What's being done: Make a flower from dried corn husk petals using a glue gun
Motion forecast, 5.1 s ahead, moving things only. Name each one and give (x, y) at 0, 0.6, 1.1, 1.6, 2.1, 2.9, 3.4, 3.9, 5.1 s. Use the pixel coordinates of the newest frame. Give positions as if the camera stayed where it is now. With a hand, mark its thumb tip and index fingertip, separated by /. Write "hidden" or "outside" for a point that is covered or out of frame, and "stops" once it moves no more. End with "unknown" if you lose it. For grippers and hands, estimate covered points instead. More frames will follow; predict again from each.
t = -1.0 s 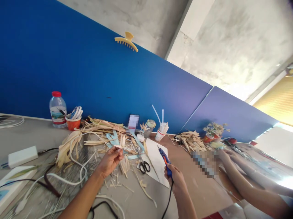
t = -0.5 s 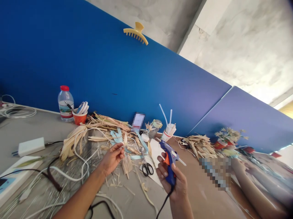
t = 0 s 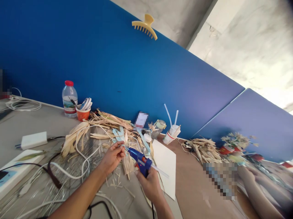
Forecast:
blue hot glue gun: (141, 161) (135, 160) (132, 161) (132, 160) (132, 161) (134, 162) (168, 164) (168, 168) (167, 169)
corn husk flower: (125, 144) (126, 142) (126, 141) (126, 141) (126, 141) (126, 141) (127, 142) (129, 143) (135, 151)
left hand: (125, 147)/(123, 143) (126, 147)/(124, 143) (126, 147)/(124, 143) (126, 147)/(124, 143) (126, 147)/(124, 143) (126, 147)/(124, 143) (126, 148)/(125, 145) (127, 148)/(126, 146) (133, 154)/(132, 154)
right hand: (136, 171)/(135, 166) (134, 168)/(132, 161) (133, 167)/(131, 164) (133, 168)/(131, 164) (133, 169)/(132, 165) (133, 171)/(131, 164) (169, 166)/(164, 167) (171, 165)/(166, 173) (134, 155)/(132, 153)

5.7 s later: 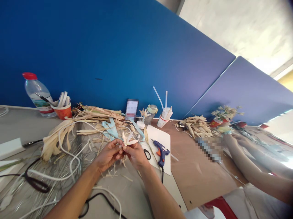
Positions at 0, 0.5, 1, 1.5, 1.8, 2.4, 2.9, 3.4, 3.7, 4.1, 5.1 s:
corn husk flower: (126, 142) (124, 140) (127, 141) (126, 143) (122, 141) (126, 148) (127, 150) (126, 151) (126, 152) (121, 144) (117, 141)
left hand: (123, 145)/(122, 145) (122, 143)/(121, 142) (124, 145)/(124, 145) (127, 147)/(128, 142) (124, 144)/(124, 143) (127, 150)/(128, 148) (129, 151)/(128, 152) (130, 151)/(130, 153) (129, 152)/(127, 153) (125, 146)/(123, 145) (121, 143)/(117, 147)
right hand: (123, 146)/(122, 147) (122, 147)/(125, 142) (123, 144)/(126, 145) (127, 146)/(125, 146) (124, 150)/(124, 145) (131, 144)/(131, 148) (130, 145)/(131, 146) (129, 146)/(130, 146) (133, 144)/(133, 144) (139, 137)/(139, 142) (130, 142)/(131, 144)

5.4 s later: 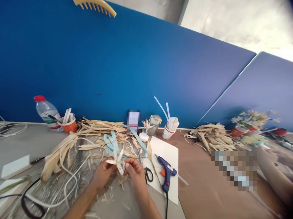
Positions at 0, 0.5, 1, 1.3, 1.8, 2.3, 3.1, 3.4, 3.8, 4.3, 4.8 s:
corn husk flower: (118, 162) (118, 162) (122, 166) (122, 166) (124, 165) (122, 167) (106, 155) (106, 154) (112, 156) (111, 156) (113, 160)
wide corn husk piece: (122, 177) (122, 177) (122, 177) (122, 177) (122, 177) (122, 177) (122, 177) (122, 177) (121, 171) (124, 162) (123, 161)
left hand: (120, 163)/(118, 168) (120, 163)/(117, 168) (122, 168)/(125, 167) (122, 168)/(125, 167) (123, 167)/(123, 173) (124, 170)/(126, 168) (110, 158)/(109, 159) (109, 156)/(109, 157) (115, 159)/(114, 162) (119, 163)/(119, 159) unknown
right hand: (126, 164)/(125, 163) (121, 168)/(121, 165) (121, 170)/(120, 166) (120, 171)/(120, 166) (122, 169)/(124, 167) (120, 171)/(122, 167) (141, 155)/(141, 155) (135, 158)/(133, 157) (127, 171)/(127, 159) (129, 163)/(129, 161) (126, 165)/(125, 164)

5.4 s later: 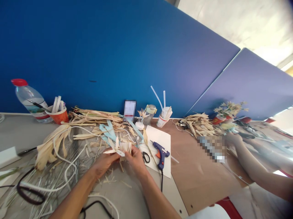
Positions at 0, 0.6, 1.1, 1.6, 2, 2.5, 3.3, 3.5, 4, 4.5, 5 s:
corn husk flower: (116, 150) (112, 146) (115, 147) (110, 145) (107, 145) (105, 144) (104, 141) (105, 141) (106, 141) (108, 142) (109, 143)
black-handled scissors: (145, 156) (145, 156) (145, 156) (145, 156) (145, 156) (142, 159) (124, 174) (119, 177) (113, 170) (116, 168) (117, 166)
wide corn husk piece: (125, 147) (125, 147) (127, 144) (120, 142) (118, 141) (116, 141) (114, 139) (116, 139) (117, 139) (118, 140) (120, 140)
left hand: (123, 152)/(123, 153) (120, 148)/(121, 147) (122, 149)/(124, 148) (119, 147)/(117, 148) (119, 149)/(114, 148) (115, 146)/(112, 148) (114, 144)/(113, 147) (115, 144)/(113, 147) (116, 145)/(115, 148) (117, 146)/(116, 149) (119, 146)/(117, 150)
right hand: (123, 151)/(120, 148) (128, 146)/(126, 149) (127, 146)/(125, 147) (140, 148)/(136, 146) (146, 151)/(146, 152) (144, 158)/(143, 156) (127, 173)/(124, 166) (121, 174)/(120, 170) (113, 166)/(115, 163) (114, 167)/(116, 162) (114, 168)/(115, 160)

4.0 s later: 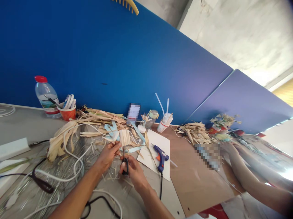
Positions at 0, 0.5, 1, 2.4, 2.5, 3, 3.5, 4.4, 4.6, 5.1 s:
corn husk flower: (114, 139) (115, 140) (116, 141) (117, 142) (117, 142) (119, 144) (118, 144) (121, 142) (121, 142) (115, 140)
black-handled scissors: (125, 163) (125, 162) (126, 161) (128, 161) (128, 161) (129, 159) (133, 157) (143, 151) (144, 150) (138, 153)
wide corn husk piece: (125, 137) (125, 139) (127, 140) (127, 141) (128, 142) (130, 143) (130, 146) (132, 149) stops
narrow corn husk strip: hidden hidden hidden hidden hidden hidden (126, 143) (128, 150) (130, 149) (127, 149)
left hand: (123, 143)/(121, 147) (124, 144)/(122, 147) (125, 145)/(122, 148) (126, 147)/(123, 150) (126, 148)/(123, 150) (126, 151)/(124, 153) (126, 150)/(124, 153) (127, 146)/(124, 152) (128, 147)/(127, 151) (124, 143)/(122, 145)
right hand: (121, 162)/(121, 160) (120, 164)/(121, 160) (120, 164)/(120, 158) (121, 162)/(121, 157) (122, 162)/(121, 157) (124, 160)/(124, 157) (130, 156)/(130, 153) (136, 151)/(140, 147) (137, 151)/(141, 147) (131, 157)/(134, 149)

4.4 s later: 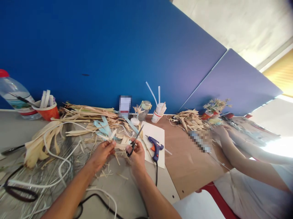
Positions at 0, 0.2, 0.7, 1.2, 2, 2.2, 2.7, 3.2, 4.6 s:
corn husk flower: (110, 138) (111, 139) (103, 137) (95, 135) (97, 136) stops
black-handled scissors: (133, 145) (134, 145) (128, 148) (122, 161) (121, 162) (122, 162) (121, 162) (120, 163) (122, 165)
narrow corn husk strip: (119, 146) (120, 145) (117, 145) (111, 148) (110, 145) (111, 146) (111, 145) (110, 144) (110, 148)
left hand: (117, 142)/(115, 148) (118, 143)/(118, 147) (113, 139)/(112, 141) (106, 136)/(104, 140) (106, 136)/(106, 139) (106, 137)/(105, 139) (106, 137)/(105, 139) (105, 136)/(104, 139) (105, 137)/(103, 142)
right hand: (127, 146)/(132, 141) (128, 145)/(134, 141) (122, 153)/(126, 144) (117, 164)/(118, 158) (116, 165)/(115, 160) (116, 165)/(115, 160) (116, 165)/(115, 160) (116, 165)/(114, 161) (117, 170)/(115, 167)

